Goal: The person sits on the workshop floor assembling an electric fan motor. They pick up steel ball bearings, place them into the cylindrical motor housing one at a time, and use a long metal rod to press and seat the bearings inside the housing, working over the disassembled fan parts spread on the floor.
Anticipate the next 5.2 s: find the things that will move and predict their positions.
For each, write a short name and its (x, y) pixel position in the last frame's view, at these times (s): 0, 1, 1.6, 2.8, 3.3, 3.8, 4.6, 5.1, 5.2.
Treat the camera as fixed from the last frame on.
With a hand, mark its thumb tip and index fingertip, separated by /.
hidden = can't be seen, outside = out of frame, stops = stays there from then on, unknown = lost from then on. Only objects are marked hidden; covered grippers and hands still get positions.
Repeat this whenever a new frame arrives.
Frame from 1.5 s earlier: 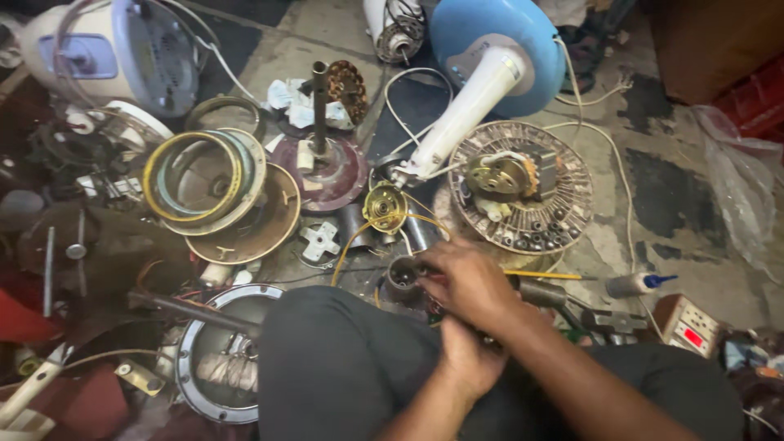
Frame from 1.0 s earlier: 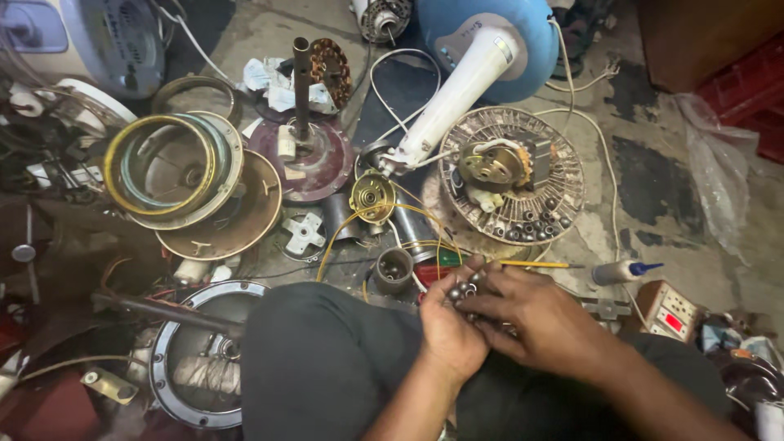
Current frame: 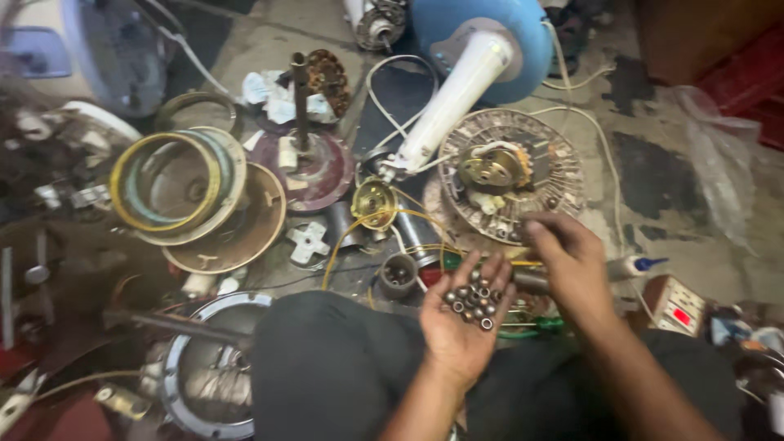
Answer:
handful of small steel bearings: (473, 301) (487, 310) (490, 316) (583, 329) (623, 301) (624, 296) stops
left hand: (445, 277)/(480, 252) (461, 286)/(506, 255) (465, 293)/(508, 262) (479, 333)/(492, 306) (558, 263)/(575, 217) (549, 252)/(551, 233) (558, 232)/(540, 223) (402, 220)/(394, 223) (392, 220)/(384, 221)
right hand: (528, 235)/(521, 225) (519, 324)/(523, 303) (547, 307)/(529, 301) (599, 298)/(582, 298) (643, 270)/(627, 273) (643, 268)/(624, 271) (639, 267)/(623, 272) (633, 262)/(619, 269) (635, 261)/(622, 268)

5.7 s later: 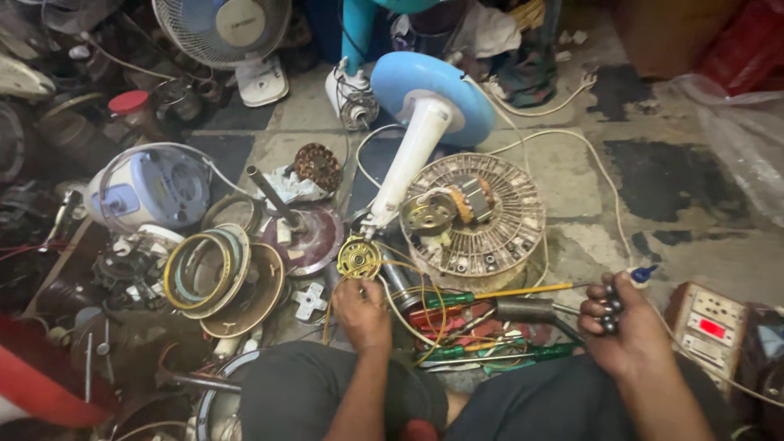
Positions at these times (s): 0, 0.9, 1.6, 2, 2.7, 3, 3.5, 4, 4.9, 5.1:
left hand: (366, 279)/(362, 284) (386, 290)/(385, 277) (467, 272)/(456, 269) (471, 266)/(468, 264) (493, 279)/(480, 251) (487, 287)/(485, 257) (496, 262)/(479, 258) (492, 266)/(484, 267) (512, 262)/(505, 252) (513, 251)/(505, 248)

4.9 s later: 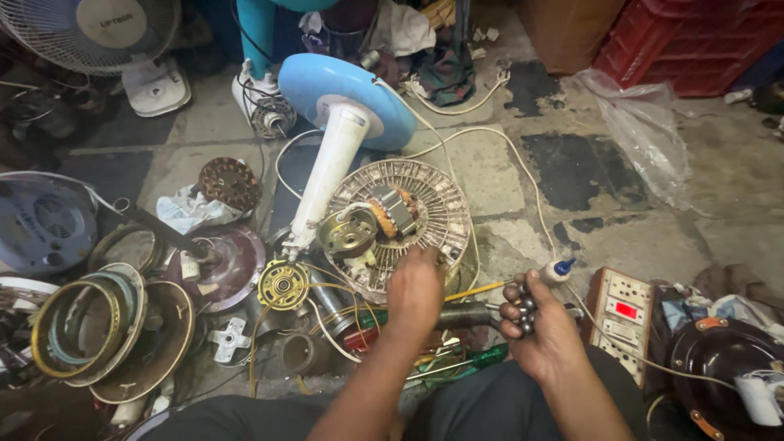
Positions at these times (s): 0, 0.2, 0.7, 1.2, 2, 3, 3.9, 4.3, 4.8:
handful of small steel bearings: (524, 307) (526, 309) (526, 310) (524, 309) (525, 308) (529, 306) (576, 302) (575, 308) (550, 297)
small cylindrical metal cup: (303, 353) (303, 353) (303, 353) (303, 353) (303, 353) (303, 353) (296, 337) (493, 269) (507, 236)
left hand: (442, 270)/(434, 260) (442, 258)/(434, 256) (437, 239)/(440, 236) (457, 260)/(442, 259) (446, 266)/(439, 265) (416, 287)/(406, 279) (335, 360)/(308, 320) (501, 290)/(493, 247) (497, 259)/(506, 219)
right hand: (533, 273)/(522, 282) (534, 273)/(523, 281) (534, 273)/(522, 282) (533, 273)/(521, 281) (532, 273)/(520, 282) (535, 268)/(524, 279) (598, 272)/(581, 269) (593, 289)/(577, 266) (564, 273)/(547, 255)

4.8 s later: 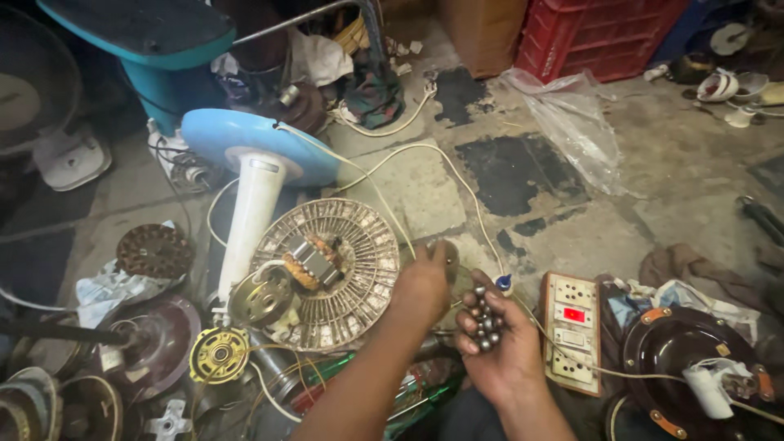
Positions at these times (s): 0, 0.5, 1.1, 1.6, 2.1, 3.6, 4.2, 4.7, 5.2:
handful of small steel bearings: (485, 323) (476, 326) (484, 320) (466, 310) (451, 270) (440, 288) (435, 295) (435, 293) (455, 281)
motor rotor with steel shaft: hidden hidden hidden outside (380, 288) (384, 271) (388, 271) (389, 272) (363, 307)
left hand: (436, 285)/(439, 242) (366, 423)/(357, 389) outside outside/(320, 424) (399, 299)/(376, 266) (393, 281)/(380, 260) (389, 280)/(390, 266) (390, 282)/(389, 267) (368, 322)/(356, 301)
right hand: (493, 296)/(477, 278) (491, 290)/(473, 293) (487, 293)/(475, 278) (463, 280)/(454, 271) (456, 241)/(451, 247) (425, 256)/(420, 253) (417, 268)/(413, 261) (418, 266)/(414, 260) (432, 249)/(432, 242)

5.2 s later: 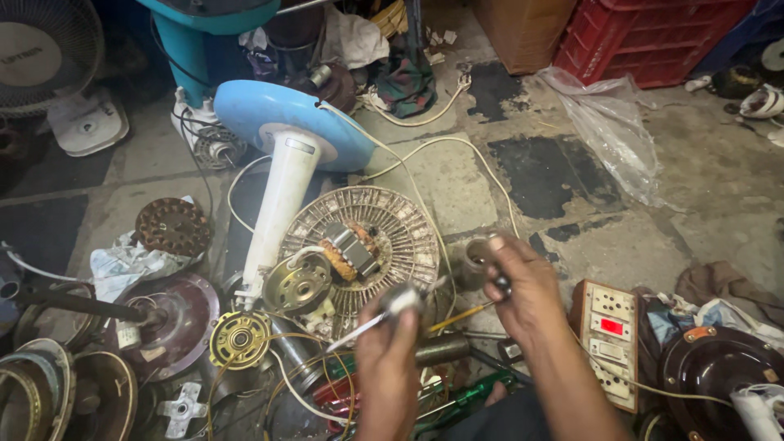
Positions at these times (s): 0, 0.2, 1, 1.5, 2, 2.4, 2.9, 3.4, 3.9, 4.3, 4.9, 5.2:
handful of small steel bearings: (502, 283) (500, 282) (491, 279) (488, 279) (488, 293) (469, 299) (482, 288) (493, 279) (504, 270) (495, 273) (492, 289) (476, 294)
motor rotor with steel shaft: (402, 303) (362, 377) (415, 276) (418, 270) (401, 272) (418, 276) (424, 272) (406, 278) (404, 285) (412, 277) stops
left hand: (408, 319)/(393, 295) (366, 393)/(351, 360) (413, 286)/(400, 260) (421, 280)/(404, 257) (404, 283)/(391, 256) (419, 288)/(409, 261) (417, 283)/(420, 267) (402, 288)/(393, 271) (396, 297)/(384, 277) (409, 289)/(396, 272) (411, 284)/(399, 265) (413, 286)/(405, 266)
right hand: (481, 248)/(479, 241) (422, 297)/(425, 282) (498, 246)/(468, 235) (491, 244)/(470, 236) (471, 261)/(455, 252) (452, 266)/(443, 263) (455, 267)/(450, 263) (501, 249)/(502, 239) (513, 248)/(487, 232) (492, 246)/(476, 231) (475, 261)/(466, 247) (457, 269)/(448, 262)

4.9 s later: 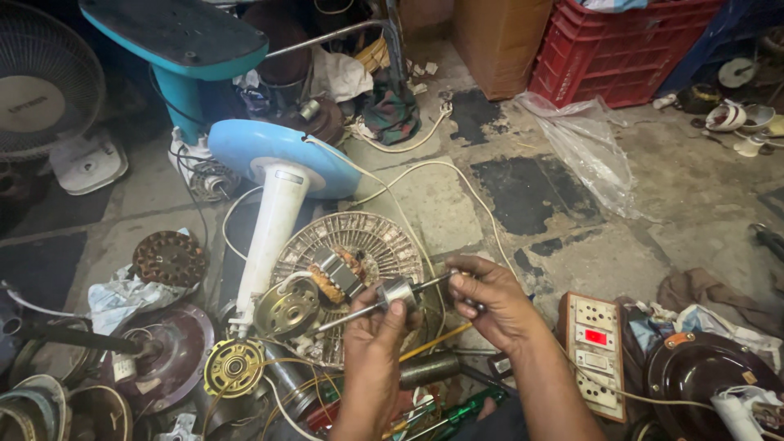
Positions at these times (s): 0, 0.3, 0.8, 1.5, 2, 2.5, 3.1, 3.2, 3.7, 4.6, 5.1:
handful of small steel bearings: (475, 305) (461, 311) hidden hidden hidden (476, 287) (475, 302) (475, 303) hidden hidden (481, 289)
motor rotor with steel shaft: (397, 293) (402, 296) (404, 293) (407, 293) (391, 303) (394, 298) (391, 292) (390, 292) (404, 299) (378, 300) (382, 307)
left hand: (397, 304)/(386, 286) (398, 306)/(391, 287) (398, 303)/(399, 286) (401, 303)/(403, 288) (386, 316)/(377, 298) (392, 309)/(381, 290) (389, 305)/(379, 284) (390, 306)/(379, 284) (406, 314)/(391, 287) (375, 311)/(366, 293) (377, 317)/(369, 297)
right hand: (458, 278)/(449, 266) (441, 287)/(433, 281) (433, 291)/(425, 283) (435, 287)/(430, 281) (472, 267)/(479, 257) (471, 258)/(452, 251) (459, 275)/(450, 259) (458, 277)/(449, 261) (435, 297)/(429, 287) (473, 265)/(478, 254) (480, 272)/(453, 251)

